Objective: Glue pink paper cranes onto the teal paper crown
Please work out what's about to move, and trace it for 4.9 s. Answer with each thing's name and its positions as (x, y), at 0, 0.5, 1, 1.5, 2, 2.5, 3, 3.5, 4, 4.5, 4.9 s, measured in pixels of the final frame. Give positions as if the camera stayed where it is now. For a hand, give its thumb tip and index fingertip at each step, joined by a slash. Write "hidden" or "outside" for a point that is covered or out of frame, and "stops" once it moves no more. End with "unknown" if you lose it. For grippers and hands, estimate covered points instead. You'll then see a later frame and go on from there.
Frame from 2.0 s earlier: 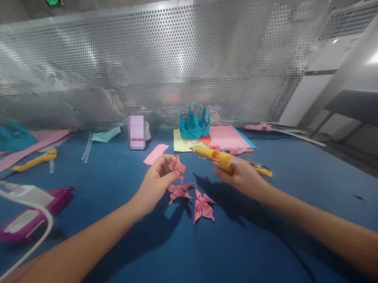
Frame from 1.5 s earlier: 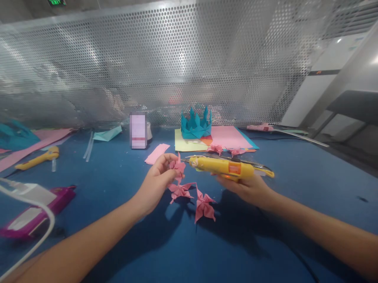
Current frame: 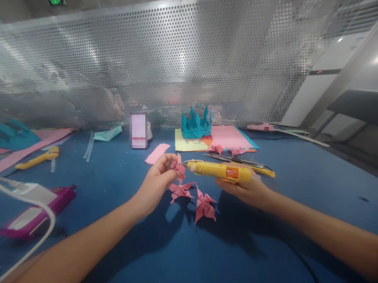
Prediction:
yellow hot glue gun: (222, 171) (225, 164) (202, 173) (200, 179) stops
pink paper crane: (180, 169) (181, 170) (186, 168) (193, 180) (197, 184) (195, 190) (195, 191) (195, 190) stops
left hand: (181, 174)/(179, 164) (182, 177)/(181, 166) (190, 174)/(185, 164) (199, 186)/(197, 176) (205, 192)/(202, 180) (203, 200)/(201, 193) (201, 201)/(202, 195) (201, 200)/(204, 186) (203, 199)/(205, 191) stops
right hand: (215, 178)/(222, 184) (220, 172)/(217, 164) (218, 180)/(208, 170) (217, 176)/(215, 164) (217, 183)/(216, 182) (213, 182)/(205, 179) (211, 183)/(204, 182) (215, 181)/(204, 179) (215, 181)/(206, 183) (214, 180)/(208, 185) (215, 180)/(212, 187)

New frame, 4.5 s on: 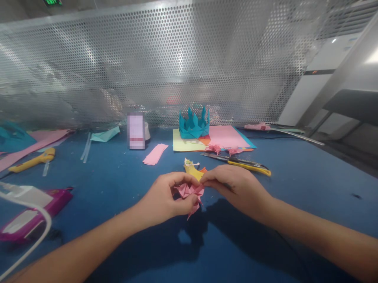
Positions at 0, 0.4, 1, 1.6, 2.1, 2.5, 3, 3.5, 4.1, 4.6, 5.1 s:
pink paper crane: (191, 190) (192, 190) (201, 174) (207, 160) (207, 160) (209, 159) (208, 157) (204, 158) stops
pink paper crane: hidden hidden (177, 181) (176, 188) (172, 175) (177, 176) (178, 177) (176, 167) (187, 178) (192, 192) (190, 188)
left hand: (197, 199)/(200, 190) (199, 198)/(199, 188) (172, 171)/(177, 168) (173, 182)/(177, 179) (169, 171)/(172, 167) (174, 171)/(175, 168) (173, 174)/(175, 169) (170, 167)/(170, 165) (175, 174)/(179, 174) (189, 178)/(182, 180) (193, 190)/(190, 185)
right hand: (207, 180)/(202, 184) (208, 179)/(205, 186) (215, 162)/(214, 169) (220, 154)/(218, 158) (218, 156)/(217, 159) (219, 156)/(219, 158) (220, 155)/(221, 157) (206, 171)/(203, 160) (202, 174)/(196, 167) (200, 187)/(197, 189) (197, 191)/(195, 189)

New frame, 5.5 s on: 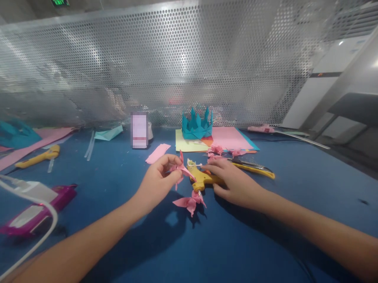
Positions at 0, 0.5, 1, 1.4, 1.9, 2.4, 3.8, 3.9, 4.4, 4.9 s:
yellow hot glue gun: (200, 178) (210, 163) (216, 164) (211, 166) (212, 166) (212, 166) (214, 164) (213, 168) (203, 179) (207, 173)
pink paper crane: (181, 170) (183, 168) (177, 163) (176, 163) (176, 163) (176, 162) (173, 162) (172, 162) (182, 170) (193, 177)
left hand: (183, 171)/(182, 167) (186, 172)/(182, 165) (179, 166)/(177, 160) (179, 166)/(176, 159) (179, 167)/(177, 159) (179, 167)/(178, 158) (175, 164)/(174, 158) (174, 163)/(173, 158) (186, 174)/(182, 165) (198, 185)/(194, 174)
right hand: (217, 182)/(202, 169) (214, 172)/(208, 166) (214, 178)/(210, 179) (209, 180)/(207, 182) (211, 178)/(219, 188) (211, 177)/(221, 189) (222, 172)/(216, 157) (224, 174)/(215, 161) (215, 180)/(210, 173) (210, 185)/(207, 186)

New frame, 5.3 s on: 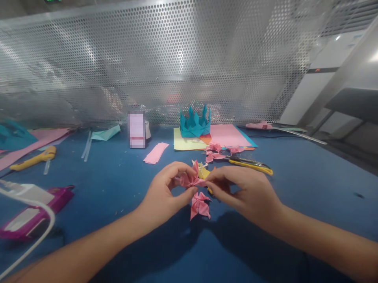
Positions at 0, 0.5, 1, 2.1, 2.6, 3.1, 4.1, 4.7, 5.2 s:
pink paper crane: (192, 180) (194, 184) (194, 188) (192, 191) (191, 191) (191, 192) (192, 195) (192, 198) (193, 198)
left hand: (196, 188)/(196, 179) (196, 194)/(198, 185) (195, 200)/(198, 189) (198, 201)/(198, 189) (197, 200)/(198, 191) (196, 202)/(198, 191) (198, 205)/(197, 193) (203, 212)/(200, 197) (206, 214)/(202, 200)
right hand: (208, 184)/(208, 189) (211, 183)/(210, 186) (209, 187)/(205, 187) (210, 184)/(206, 192) (207, 186)/(199, 188) (207, 186)/(201, 189) (204, 193)/(205, 199) (204, 199)/(204, 202) (209, 200)/(205, 204)

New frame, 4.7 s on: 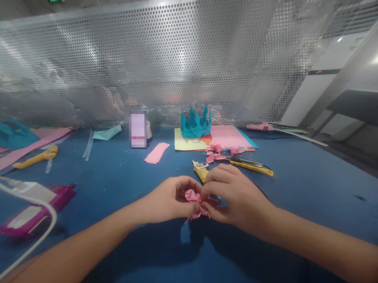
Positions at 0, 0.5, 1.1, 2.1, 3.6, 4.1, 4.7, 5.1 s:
pink paper crane: (194, 197) (194, 197) (193, 198) (193, 187) (193, 187) (195, 197) stops
left hand: (204, 210)/(201, 196) (207, 212)/(203, 199) (203, 215)/(201, 198) (200, 189)/(198, 181) (202, 195)/(198, 181) (199, 202)/(198, 196) (201, 202)/(198, 196) (199, 200)/(195, 194)
right hand: (205, 198)/(205, 201) (210, 199)/(206, 203) (207, 200)/(204, 203) (204, 189)/(200, 191) (205, 187)/(202, 189) (206, 193)/(205, 197) (205, 193)/(207, 198) (206, 191)/(204, 194)

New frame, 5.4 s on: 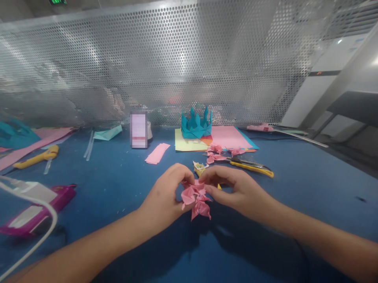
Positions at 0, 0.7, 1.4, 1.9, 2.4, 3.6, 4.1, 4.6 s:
pink paper crane: (194, 193) (193, 190) (189, 195) (194, 199) (182, 181) (176, 175) stops
pink paper crane: (201, 209) (201, 209) (201, 209) (201, 209) (201, 209) (199, 204) (205, 205) (207, 188)
left hand: (193, 193)/(193, 188) (197, 195)/(194, 195) (190, 196)/(189, 200) (195, 202)/(196, 205) (185, 178)/(183, 183) (196, 207)/(199, 200) (197, 205)/(209, 198) (210, 192)/(200, 183)
right hand: (209, 187)/(202, 185) (204, 190)/(201, 194) (202, 193)/(199, 196) (203, 196)/(206, 206) (210, 176)/(205, 174) (220, 182)/(212, 177) (215, 204)/(209, 203) (215, 197)/(213, 191)

